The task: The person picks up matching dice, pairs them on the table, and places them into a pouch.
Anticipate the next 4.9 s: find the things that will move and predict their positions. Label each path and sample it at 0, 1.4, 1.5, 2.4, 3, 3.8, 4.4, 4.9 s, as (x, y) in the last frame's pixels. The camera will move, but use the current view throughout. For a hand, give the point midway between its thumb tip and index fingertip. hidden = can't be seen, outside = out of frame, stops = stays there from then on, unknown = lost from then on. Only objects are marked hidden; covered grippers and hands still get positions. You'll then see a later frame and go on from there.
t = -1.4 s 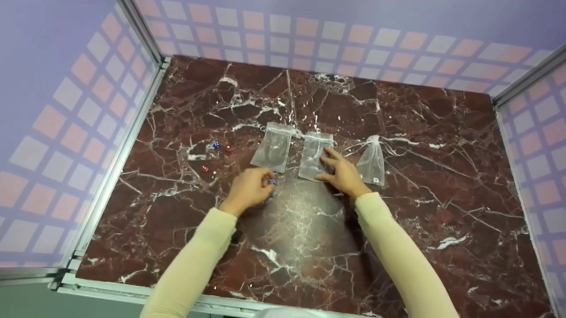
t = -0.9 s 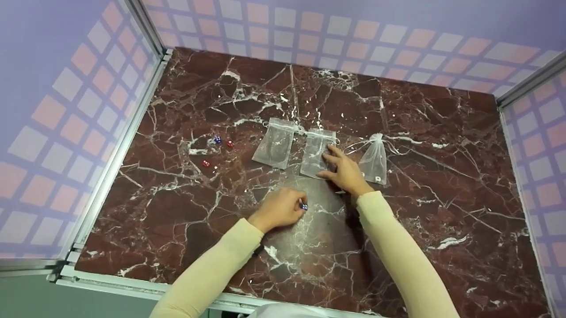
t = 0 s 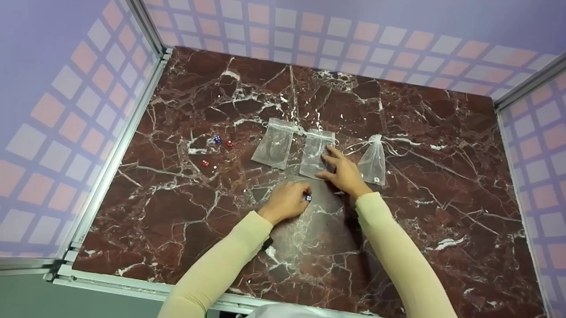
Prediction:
blue die: (217, 140) (215, 137) (215, 137) (272, 165) (301, 197) stops
left hand: (304, 194) (214, 133) (214, 133) (271, 162) (298, 193) (300, 169) (305, 138) (305, 141)
right hand: (317, 161) (316, 160) (316, 160) (316, 160) (316, 161) (316, 162) (333, 140) (330, 142)

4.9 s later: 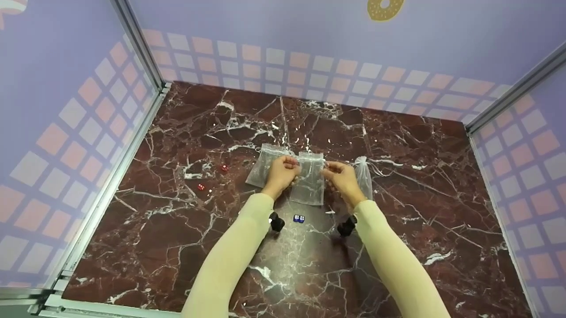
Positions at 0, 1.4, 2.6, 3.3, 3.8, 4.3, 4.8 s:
blue die: (296, 218) (296, 218) (294, 211) (302, 171) (310, 174) (317, 195) (317, 196)
left hand: (296, 164) (290, 183) (292, 208) (302, 171) (309, 170) (302, 175) (300, 200)
right hand: (319, 164) (327, 180) stops

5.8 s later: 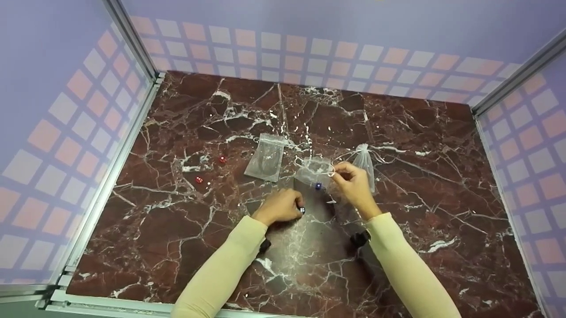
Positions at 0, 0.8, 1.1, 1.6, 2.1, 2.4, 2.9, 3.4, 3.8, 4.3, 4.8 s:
blue die: (302, 209) (316, 178) (316, 163) (318, 164) (309, 184) (309, 183) (309, 183) (310, 183) (316, 183) stops
left hand: (297, 207) (314, 177) (314, 162) (316, 163) (298, 150) (297, 152) (300, 160) (294, 163) (290, 159) (285, 157) (283, 157)
right hand: (328, 170) (328, 170) (328, 171) (328, 171) (329, 171) (330, 169) (331, 170) (338, 167) (352, 163) (362, 162) (365, 163)

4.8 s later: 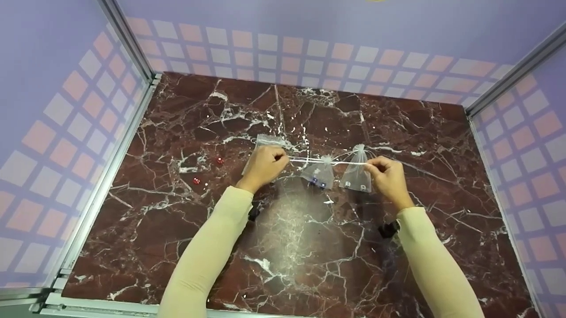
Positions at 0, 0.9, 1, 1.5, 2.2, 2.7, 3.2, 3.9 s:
red die: (196, 181) (196, 181) (196, 181) (196, 181) (196, 181) (196, 181) (193, 180) (252, 193)
left hand: (281, 158) (275, 157) (271, 156) (248, 160) (229, 172) (198, 172) (191, 178) (250, 192)
right hand: (361, 163) (357, 163) (356, 164) (326, 169) (266, 163) stops

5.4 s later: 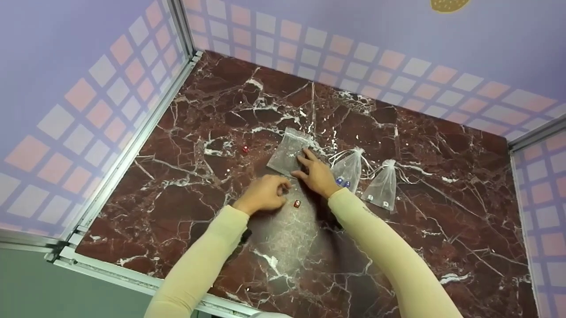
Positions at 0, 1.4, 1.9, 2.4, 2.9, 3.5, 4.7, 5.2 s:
red die: (245, 149) (245, 149) (248, 152) (270, 176) (287, 200) stops
sheer white drawstring pouch: (288, 153) (288, 153) (288, 153) (288, 153) (288, 153) (288, 153) (294, 160) (306, 165)
left hand: (285, 189) (244, 145) (247, 149) (269, 173) (285, 197) (286, 193) (281, 154) (290, 155)
right hand: (292, 160) (293, 160) (292, 160) (292, 160) (292, 161) (293, 160) (304, 157) (318, 155)

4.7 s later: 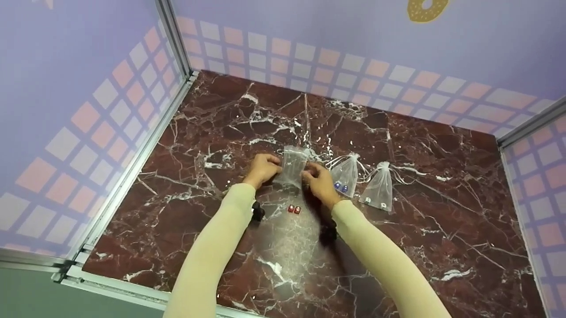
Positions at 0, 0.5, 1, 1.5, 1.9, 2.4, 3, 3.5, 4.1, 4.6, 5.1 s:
red die: (291, 208) (291, 208) (291, 208) (291, 208) (291, 208) (291, 208) (291, 209) (292, 208) (297, 172) (302, 158) (305, 181)
sheer white drawstring pouch: (292, 168) (303, 172) (308, 166) stops
left hand: (279, 163) (288, 163) (289, 164) (291, 161) (295, 167) (285, 167) (289, 205) (290, 205) (297, 171) (302, 155) (297, 157)
right hand: (301, 165) (314, 161) (322, 161) (319, 169) stops

